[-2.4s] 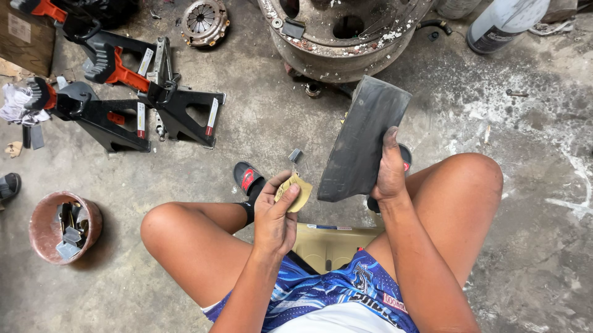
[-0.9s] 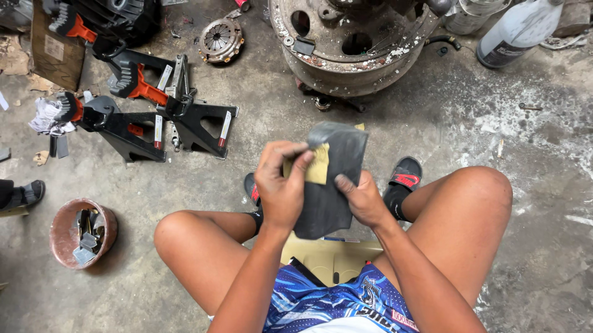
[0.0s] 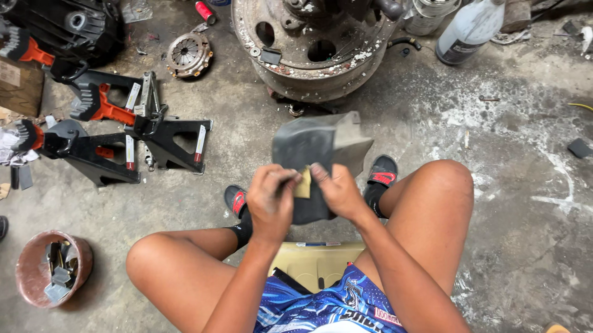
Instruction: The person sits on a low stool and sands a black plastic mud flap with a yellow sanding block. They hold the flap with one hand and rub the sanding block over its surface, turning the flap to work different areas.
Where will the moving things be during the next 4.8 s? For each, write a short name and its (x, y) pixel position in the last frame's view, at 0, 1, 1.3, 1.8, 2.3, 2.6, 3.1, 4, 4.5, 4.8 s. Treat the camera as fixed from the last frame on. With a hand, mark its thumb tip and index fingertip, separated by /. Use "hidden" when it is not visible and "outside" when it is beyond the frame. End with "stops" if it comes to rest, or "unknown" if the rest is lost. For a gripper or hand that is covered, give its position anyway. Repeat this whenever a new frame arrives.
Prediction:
black plastic mud flap: (309, 162) (316, 152) (300, 181) (320, 166) (299, 206) (314, 176) (318, 149) (266, 141) (252, 162) (262, 171)
yellow sanding block: (301, 183) (287, 182) (283, 154) (292, 203) (265, 170) (295, 199) (300, 238) (268, 160) (323, 149) (305, 161)
left hand: (292, 176)/(289, 172) (289, 171)/(278, 172) (283, 140)/(272, 143) (297, 195)/(285, 196) (267, 161)/(256, 162) (294, 195)/(280, 197) (298, 228)/(298, 230) (254, 144)/(257, 147) (207, 154)/(209, 158) (212, 157)/(233, 147)
right hand: (316, 165)/(313, 178) (318, 159)/(312, 175) (305, 180)/(302, 198) (337, 150)/(320, 155) (306, 190)/(302, 207) (330, 166)/(316, 177) (331, 162)/(320, 156) (294, 187)/(296, 170) (324, 148)/(323, 141) (305, 169)/(301, 160)

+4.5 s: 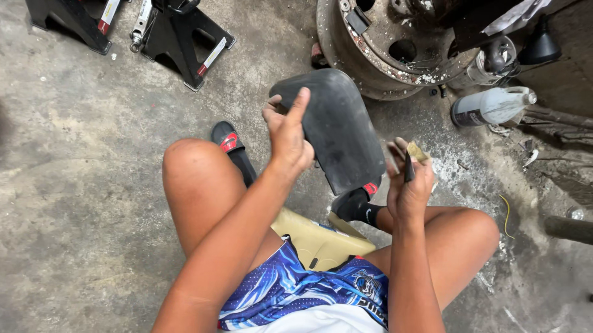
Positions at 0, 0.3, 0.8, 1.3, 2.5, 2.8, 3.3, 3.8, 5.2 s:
black plastic mud flap: (335, 128) (343, 142) (332, 137) (332, 139) (338, 138) (346, 146) (348, 147) (349, 136) (332, 112)
yellow sanding block: (414, 155) (392, 156) (378, 197) (338, 161) (342, 151) (349, 198) (357, 203) (349, 153) (408, 189)
left hand: (301, 93)/(280, 93) (299, 98)/(325, 101) (290, 103)/(326, 105) (314, 115)/(327, 138) (331, 124)/(348, 137) (318, 114)/(344, 122) (318, 116)/(347, 126) (333, 117)/(349, 130) (284, 96)/(318, 87)
right hand: (418, 156)/(417, 147) (391, 164)/(383, 152) (388, 190)/(390, 191) (341, 159)/(350, 158) (346, 153)/(352, 150) (349, 194)/(354, 193) (360, 198)/(362, 194) (348, 150)/(352, 151) (404, 193)/(414, 179)

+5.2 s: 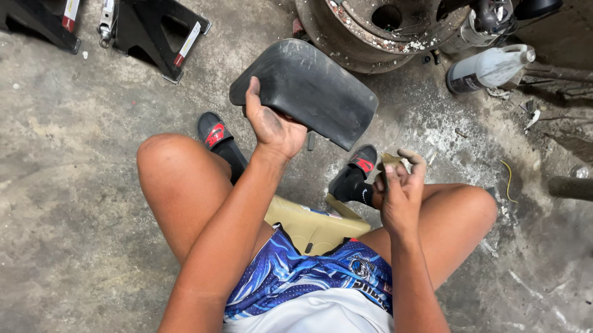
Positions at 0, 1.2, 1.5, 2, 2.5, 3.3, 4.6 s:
black plastic mud flap: (306, 91) (300, 100) (321, 106) (320, 101) (324, 98) (321, 91) (315, 81)
yellow sanding block: (392, 164) (362, 149) (358, 149) (359, 144) (363, 141) (362, 131) (359, 120)
left hand: (252, 78)/(288, 65) (282, 101)/(308, 98) (291, 101)/(320, 102) (286, 107)/(319, 101) (284, 109)/(317, 103) (275, 104)/(310, 95) (269, 95)/(304, 84)
right hand: (388, 168)/(398, 153) (358, 152)/(361, 137) (357, 158)/(362, 138) (360, 153)/(365, 134) (362, 151)/(362, 128) (358, 149)/(354, 118) (360, 134)/(357, 105)

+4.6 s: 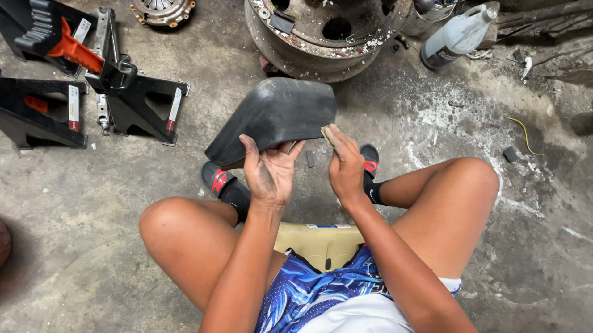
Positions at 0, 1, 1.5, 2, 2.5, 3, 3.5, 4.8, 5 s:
black plastic mud flap: (278, 114) (280, 112) (304, 125) (291, 156) (312, 194) (316, 177) (324, 181) (331, 233) (322, 228)
yellow sanding block: (329, 135) (336, 144) (370, 142) (338, 192) (344, 151) (321, 214) hidden hidden hidden
left hand: (241, 139)/(271, 119) (237, 131)/(267, 113) (235, 125)/(264, 110) (246, 130)/(274, 127) (304, 136)/(307, 165) (298, 128)/(302, 159) (318, 166)/(327, 176) (325, 264)/(312, 221) (316, 257)/(305, 220)
right hand: (335, 146)/(322, 123) (343, 147)/(335, 128) (381, 118)/(380, 100) (339, 192)/(331, 177) (350, 160)/(326, 167) (336, 239)/(316, 238) (376, 176)/(368, 163) (337, 196)/(340, 199) (326, 205)/(330, 205)

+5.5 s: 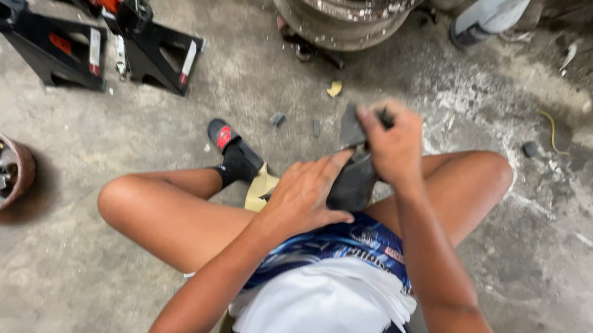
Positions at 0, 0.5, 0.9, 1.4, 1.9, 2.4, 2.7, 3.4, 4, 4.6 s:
black plastic mud flap: (352, 174) (345, 175) (340, 184) (342, 201) (340, 208) (341, 207) (344, 189) (339, 199) (328, 199) (334, 203)
yellow sanding block: (381, 116) (339, 95) (367, 126) (350, 162) (342, 183) (344, 183) (332, 211) (357, 166) (348, 155) (350, 160)
left hand: (345, 222)/(342, 152) (349, 222)/(325, 157) (344, 228)/(312, 172) (346, 242)/(325, 186) (346, 245)/(327, 193) (343, 244)/(323, 192) (342, 247)/(325, 198) (342, 239)/(319, 186) (338, 221)/(331, 186) (345, 227)/(344, 199)
right hand: (361, 115)/(362, 125) (325, 105)/(328, 114) (372, 140)/(361, 118) (363, 179)/(337, 158) (355, 189)/(333, 176) (356, 191)/(334, 181) (350, 209)/(333, 198) (366, 174)/(351, 153) (355, 172)/(343, 148) (363, 172)/(342, 149)

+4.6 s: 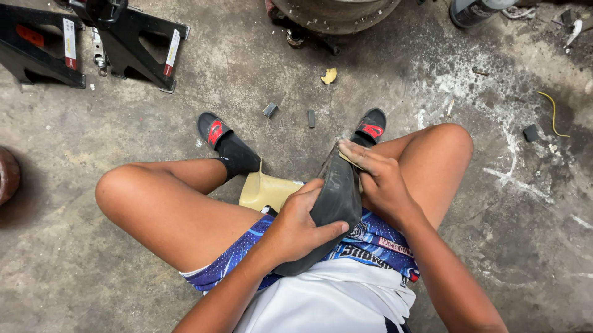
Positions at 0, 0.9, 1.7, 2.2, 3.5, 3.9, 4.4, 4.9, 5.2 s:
black plastic mud flap: (332, 203) (320, 222) (330, 197) (325, 208) (325, 200) (316, 203) (293, 187) (282, 170) (285, 140)
yellow sanding block: (348, 155) (325, 189) (347, 142) (330, 161) (338, 143) (326, 176) (310, 196) (312, 178) (342, 119)
left hand: (345, 229)/(343, 199) (341, 223)/(335, 190) (337, 229)/(335, 204) (334, 233)/(332, 207) (335, 228)/(332, 204) (328, 223)/(329, 194) (299, 213)/(297, 185) (279, 200)/(277, 181) (274, 189)/(276, 168)
right hand: (362, 167)/(339, 144) (347, 198)/(319, 186) (354, 155)/(335, 137) (345, 172)/(321, 156) (349, 155)/(332, 132) (349, 189)/(321, 169) (333, 211)/(307, 203) (330, 191)/(312, 177) (351, 140)/(340, 119)

